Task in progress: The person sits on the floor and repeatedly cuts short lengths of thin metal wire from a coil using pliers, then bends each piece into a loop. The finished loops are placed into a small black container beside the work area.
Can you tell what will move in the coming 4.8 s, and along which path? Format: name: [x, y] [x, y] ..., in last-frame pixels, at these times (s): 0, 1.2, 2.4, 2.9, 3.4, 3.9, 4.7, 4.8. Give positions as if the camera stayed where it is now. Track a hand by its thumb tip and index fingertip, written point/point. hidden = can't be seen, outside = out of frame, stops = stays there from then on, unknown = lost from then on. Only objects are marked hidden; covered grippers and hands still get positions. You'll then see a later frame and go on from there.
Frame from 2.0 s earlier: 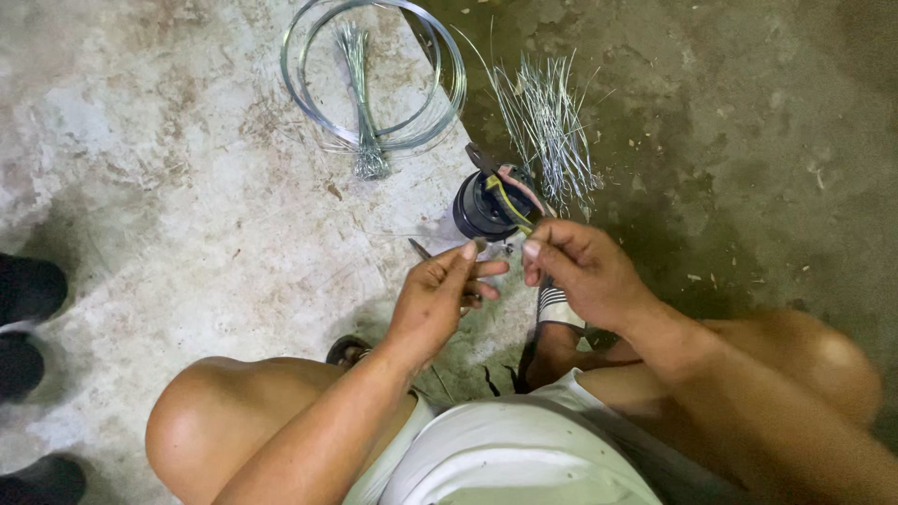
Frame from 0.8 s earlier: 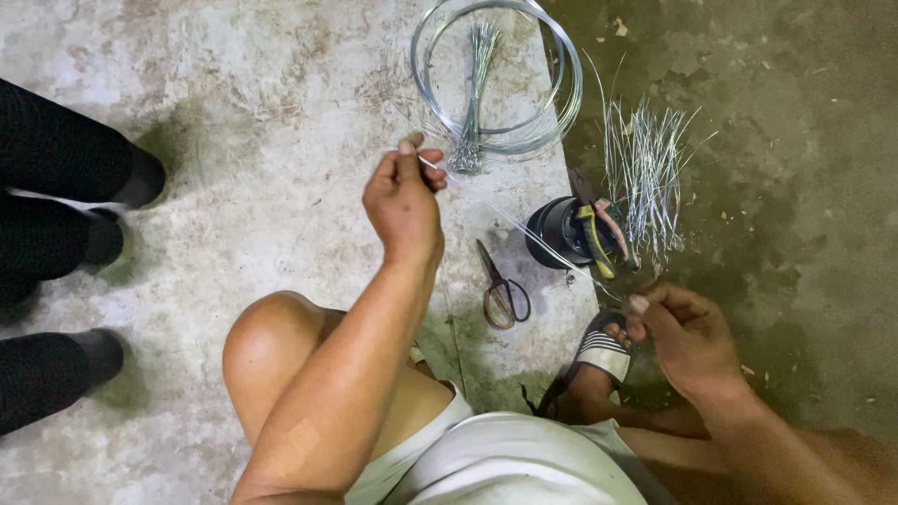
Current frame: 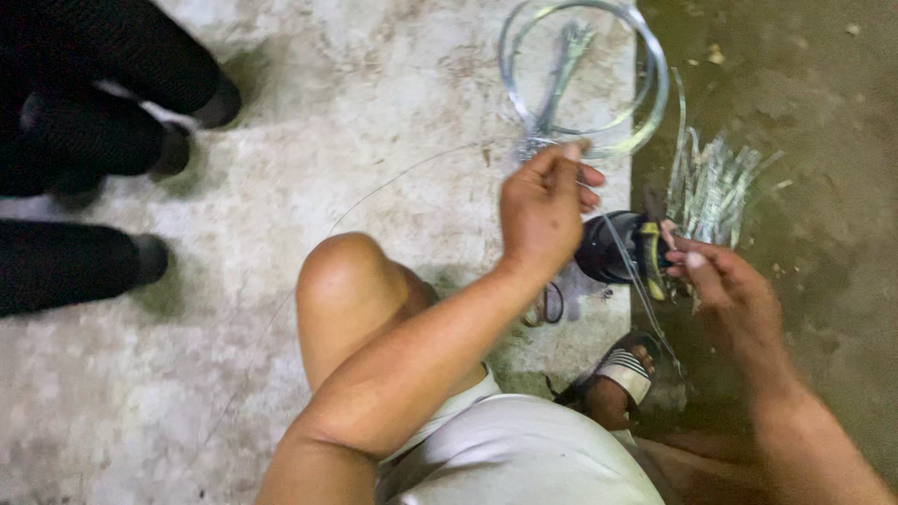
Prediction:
pliers with yellow and pink handles: [654, 236] [654, 236] [659, 238] [651, 227] [653, 197] [636, 235] [621, 237] [616, 235]
long thin metal wire strand: [568, 161] [514, 176] [574, 20] [543, 184] [506, 172] [533, 230] [520, 231] [518, 232]
left hand: [574, 151]/[592, 147] [505, 165]/[525, 161] outside [547, 189]/[563, 193] [514, 178]/[528, 181] [540, 244]/[558, 248] [536, 261]/[556, 265] [534, 263]/[556, 267]
right hand: [692, 261]/[676, 248] [618, 293]/[606, 278] [660, 282]/[688, 250] [646, 278]/[679, 241] [650, 237]/[643, 239] [664, 283]/[636, 266] [660, 281]/[638, 253] [658, 281]/[630, 251]

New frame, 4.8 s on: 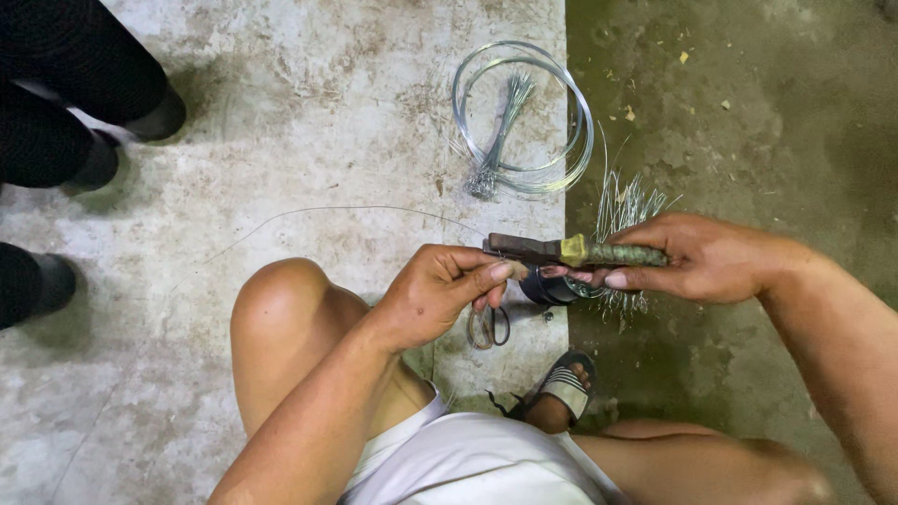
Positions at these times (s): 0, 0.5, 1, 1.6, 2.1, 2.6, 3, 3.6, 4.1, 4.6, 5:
pliers with yellow and pink handles: [571, 251] [564, 253] [565, 255] [557, 256] [585, 252] [646, 269] [630, 282] [693, 257] [710, 241] [623, 251] [598, 264]
long thin metal wire strand: [488, 244] [492, 248] [498, 251] [487, 251] [467, 215] [423, 197] [448, 215] [513, 244] [604, 176] [585, 278] [566, 304]
left hand: [503, 272]/[520, 278] [504, 274]/[521, 284] [505, 275]/[519, 288] [500, 270]/[511, 284] [484, 236]/[488, 223] [413, 184]/[420, 181] [412, 181]/[416, 181] [416, 191]/[424, 203] [559, 305]/[554, 288] [579, 280]/[580, 285] [567, 299]/[567, 299]
right hand: [607, 289]/[581, 266] [604, 287]/[581, 265] [607, 288]/[585, 275] [596, 286]/[589, 257] [611, 289]/[608, 286] [621, 347]/[626, 318] [613, 356]/[615, 313] [661, 325]/[664, 282] [667, 301]/[671, 263] [597, 309]/[600, 276] [581, 321]/[583, 283]

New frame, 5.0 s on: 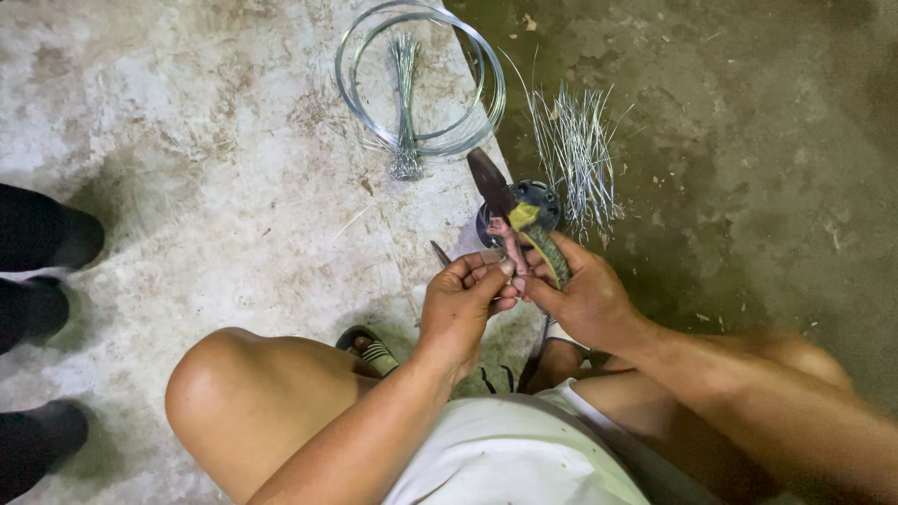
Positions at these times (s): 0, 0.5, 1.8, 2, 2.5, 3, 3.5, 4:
pliers with yellow and pink handles: [514, 220] [524, 208] [496, 269] [508, 252] [540, 206] [552, 261] [507, 305] [501, 317]
long thin metal wire strand: [505, 269] [458, 255] [394, 284] [464, 303] [483, 327] [389, 260] [389, 234] [413, 239]
left hand: [504, 265]/[507, 262] [459, 277]/[463, 260] [393, 301]/[395, 283] [464, 330]/[469, 309] [490, 337]/[500, 325] [415, 299]/[425, 298] [410, 320]/[414, 305] [418, 333]/[420, 325]
right hand: [523, 282]/[513, 242] [530, 269]/[525, 243] [533, 296]/[536, 270] [541, 282]/[545, 257] [565, 257]/[570, 225] [539, 291]/[527, 276] [516, 333]/[526, 328] [522, 346]/[509, 317]

